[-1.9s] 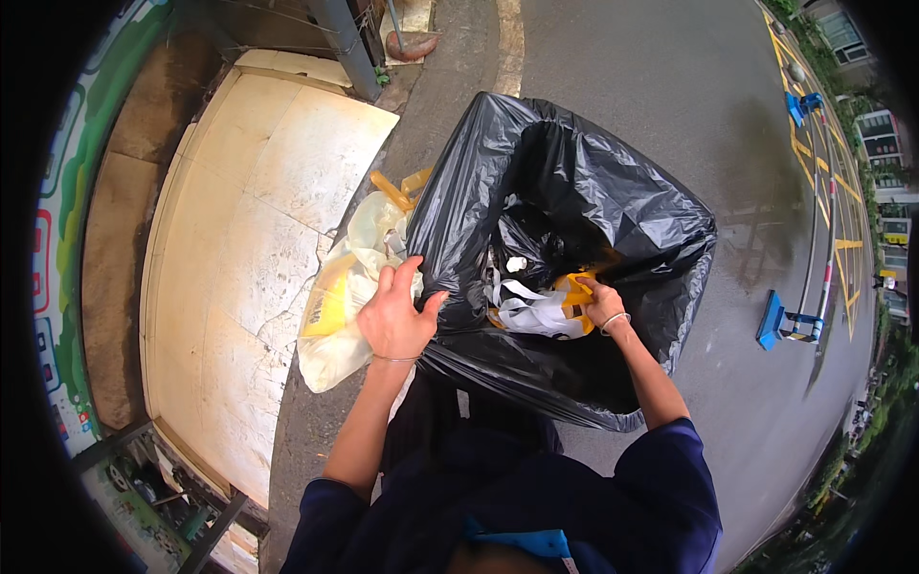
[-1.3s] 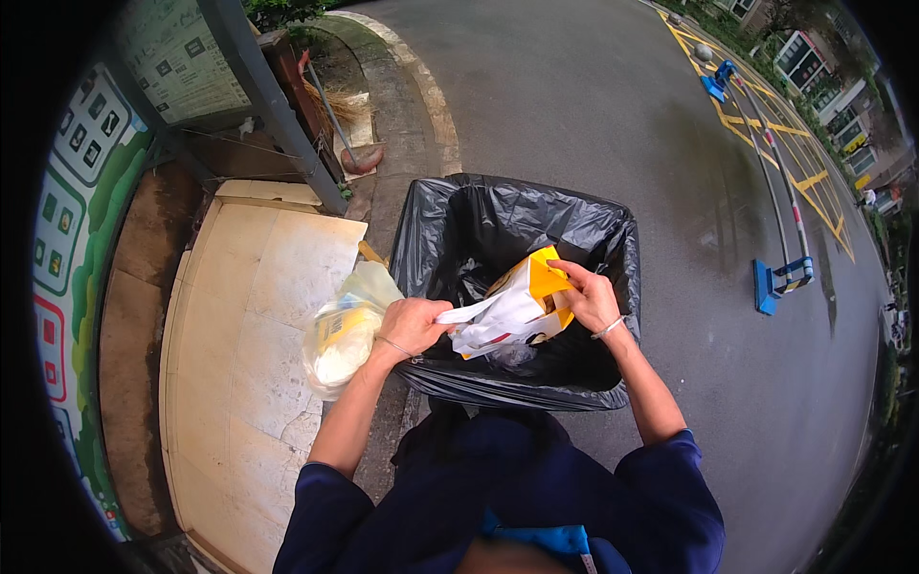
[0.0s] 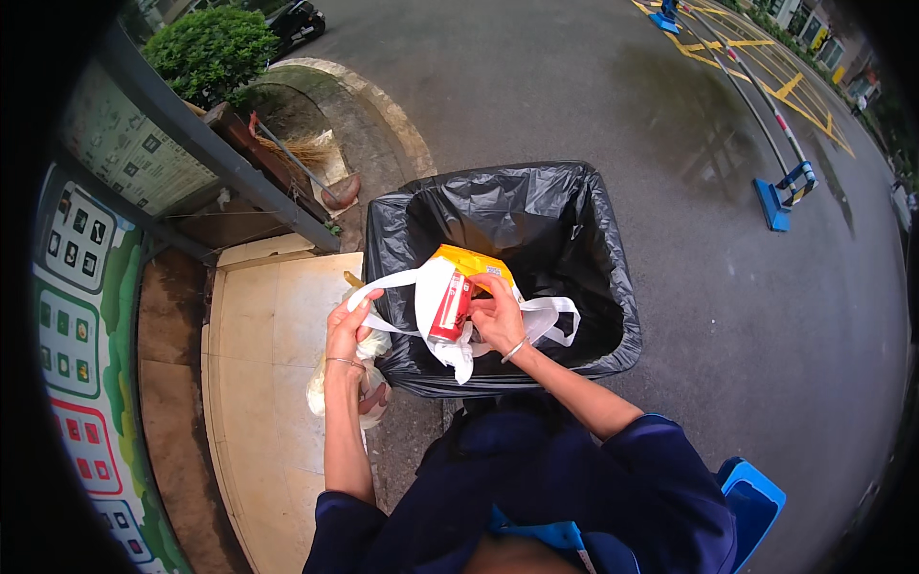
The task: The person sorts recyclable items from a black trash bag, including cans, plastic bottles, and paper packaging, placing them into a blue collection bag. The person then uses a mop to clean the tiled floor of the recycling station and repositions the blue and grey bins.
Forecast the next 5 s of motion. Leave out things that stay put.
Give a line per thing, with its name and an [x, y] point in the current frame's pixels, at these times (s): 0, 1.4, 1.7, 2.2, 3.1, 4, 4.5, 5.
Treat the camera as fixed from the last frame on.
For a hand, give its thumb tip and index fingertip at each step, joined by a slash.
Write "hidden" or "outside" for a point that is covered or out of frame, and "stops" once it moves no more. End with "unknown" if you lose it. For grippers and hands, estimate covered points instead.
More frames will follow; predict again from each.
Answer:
yellow and white tote bag: [462, 287] [498, 295] [491, 294] [524, 322] [459, 303] [456, 304] [459, 307] [464, 306]
cream plastic drawstring trash bag: [359, 376] [345, 386] [348, 390] [369, 363] [362, 354] stops
red soda can: [451, 306] [543, 261] [515, 281] [494, 292] [524, 314] [521, 329] [506, 369] [463, 388]
white bag handle strap: [385, 287] [351, 305] [391, 311] [442, 279] hidden hidden hidden hidden
left hand: [368, 301]/[379, 293] [321, 312]/[331, 305] [385, 323]/[378, 311] [505, 323]/[476, 312] [424, 313]/[428, 317] [412, 332]/[415, 333] [418, 342]/[420, 341] [423, 338]/[425, 337]
right hand: [477, 311]/[472, 283] [530, 245]/[547, 239] [509, 268]/[521, 264] [480, 278]/[488, 275] [537, 326]/[505, 301] [500, 313]/[495, 314] [510, 324]/[503, 331] [508, 386]/[465, 367]

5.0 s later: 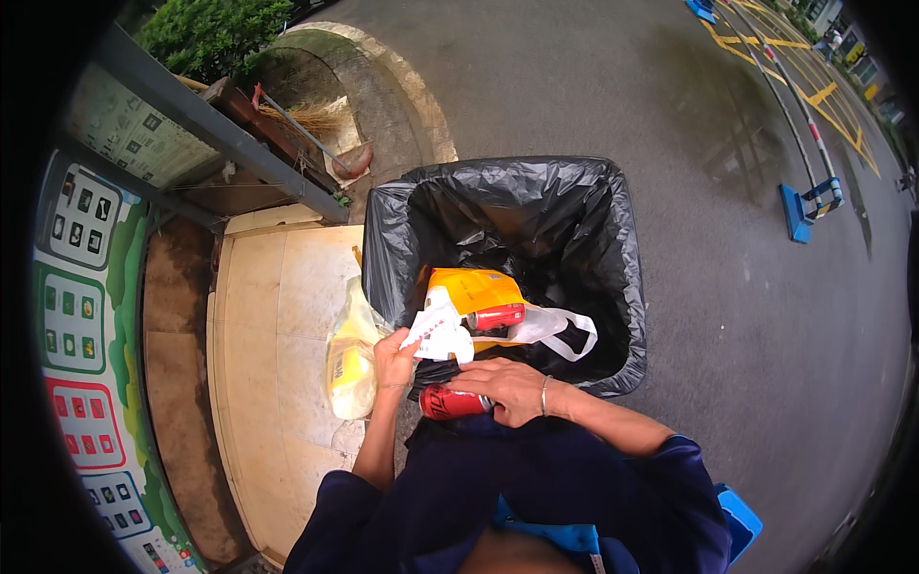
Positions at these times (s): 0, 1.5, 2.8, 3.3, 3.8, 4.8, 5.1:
yellow and white tote bag: [465, 304] [455, 308] [483, 300] [547, 302] [524, 308] [481, 317] [475, 314]
cream plastic drawstring trash bag: [352, 356] [360, 312] hidden hidden hidden [413, 428] [422, 416]
red soda can: [454, 402] [489, 355] [596, 487] outside outside hidden hidden
red soda can: [495, 317] [483, 329] [571, 469] [518, 571] outside hidden hidden
left hand: [418, 340]/[421, 339] [403, 331]/[403, 338] [434, 311]/[429, 302] [550, 344]/[544, 328] [548, 382]/[539, 372] [421, 364]/[420, 367] [408, 349]/[408, 355]
right hand: [501, 403]/[458, 381] [499, 368]/[486, 340] [589, 493]/[592, 462] outside outside [556, 466]/[583, 448] [532, 335]/[526, 315]

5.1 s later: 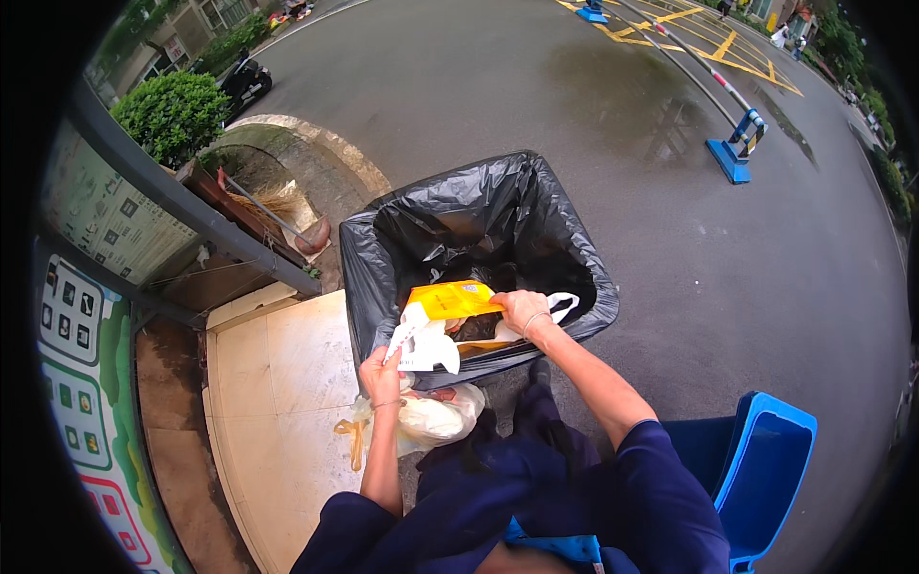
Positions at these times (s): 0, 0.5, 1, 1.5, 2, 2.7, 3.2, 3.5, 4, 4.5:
yellow and white tote bag: [452, 319] [468, 320] [519, 319] [534, 330] [534, 330] [534, 330] [534, 330] [534, 330] [534, 330] hidden
cream plastic drawstring trash bag: [428, 413] [434, 414] [416, 426] [379, 416] [369, 413] [354, 390] [365, 388] [360, 393] stops
left hand: [399, 350]/[400, 357] [416, 361]/[415, 369] [400, 392]/[398, 397] [391, 442]/[390, 446] [368, 447]/[369, 450] [442, 317]/[426, 301] [458, 317]/[449, 320] [438, 313]/[432, 309] [404, 331]/[400, 330] [391, 332]/[385, 334]
right hand: [504, 307]/[493, 293] [495, 261]/[488, 257] [546, 309]/[547, 303] [457, 304]/[453, 290] [488, 292]/[482, 285] [470, 292]/[467, 289] [460, 314]/[462, 311] [466, 315]/[467, 309] [516, 277]/[509, 263] [576, 243]/[570, 229]

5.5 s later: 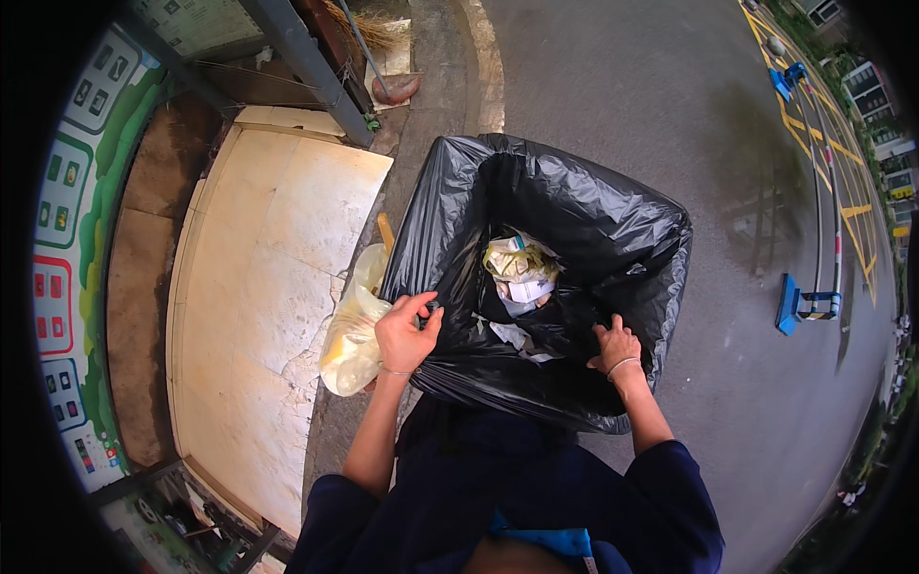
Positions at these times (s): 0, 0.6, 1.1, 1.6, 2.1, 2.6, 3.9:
small black trash bag: [524, 298] [552, 277] stops
white printed paper carton: [527, 290] [523, 273] [534, 309] [521, 304] [501, 283] [495, 279] [486, 258]
small white and teal box: [507, 245] [507, 245] [507, 245] [507, 245] [507, 245] hidden [562, 350]
left hand: [438, 312]/[433, 295] [431, 325]/[434, 313] [433, 320]/[436, 311] [440, 320]/[439, 310] [484, 351]/[448, 285] [465, 333]/[450, 302] [445, 302]/[440, 286]
right hand: [593, 355]/[600, 327] [543, 291]/[547, 260] [555, 323]/[540, 296] [525, 307]/[534, 295] [520, 280]/[500, 287] [533, 275]/[504, 284] [571, 359]/[581, 346]

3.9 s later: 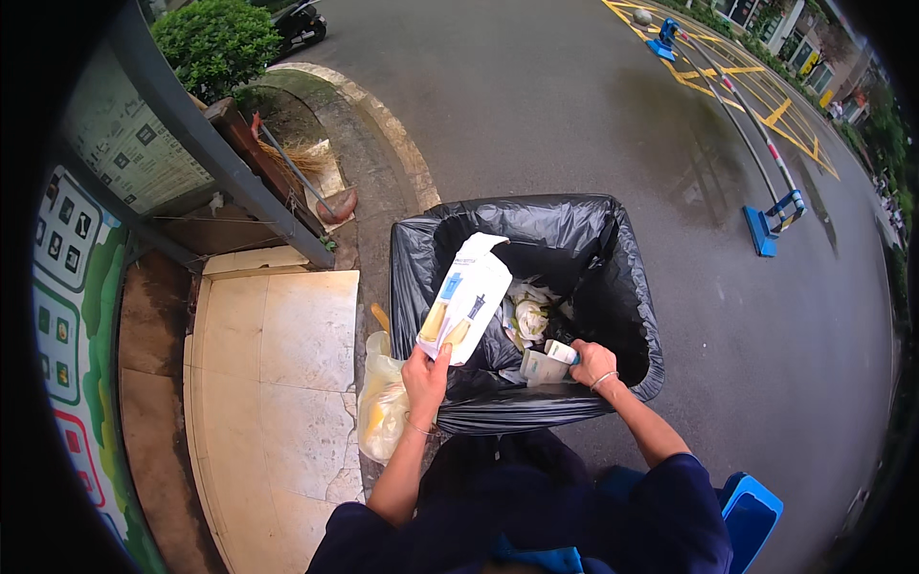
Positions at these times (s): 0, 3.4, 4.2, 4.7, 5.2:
cream plastic drawstring trash bag: [383, 402] [563, 306] [571, 335] [546, 333] [554, 334]
left hand: [447, 350]/[438, 341] [499, 258]/[504, 243] [509, 347]/[507, 319] [522, 358]/[510, 330] [504, 311]/[498, 305]
right hand: [576, 361]/[579, 346] [587, 462]/[593, 445] [544, 347]/[546, 322] [525, 357]/[522, 333] [528, 361]/[526, 337]

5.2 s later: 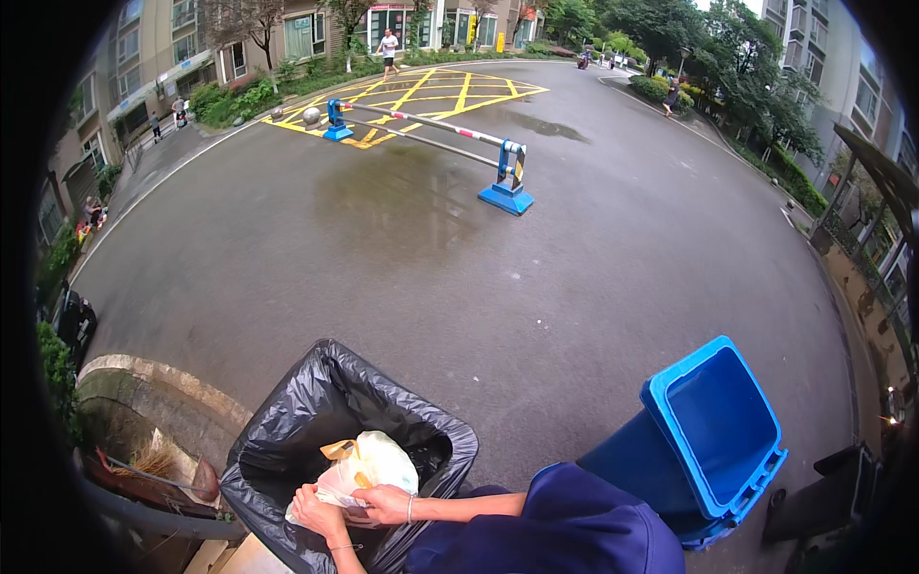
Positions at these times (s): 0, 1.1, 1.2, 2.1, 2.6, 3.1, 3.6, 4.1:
cream plastic drawstring trash bag: [366, 476] [330, 486] [328, 482] [347, 466] [362, 465] [336, 478] [340, 482] [335, 472]
left hand: [324, 491]/[315, 491] [280, 545]/[272, 532] [276, 554]/[269, 544] [314, 511]/[272, 472] [311, 468]/[315, 467] [280, 478]/[284, 477] [280, 491]/[272, 484] [363, 476]/[357, 469]
right hand: [366, 511]/[349, 497] [372, 418]/[365, 417] [376, 394]/[369, 394] [394, 379]/[385, 381] [394, 380]/[391, 387] [382, 418]/[372, 412] [392, 484]/[386, 465] [376, 440]/[367, 435]

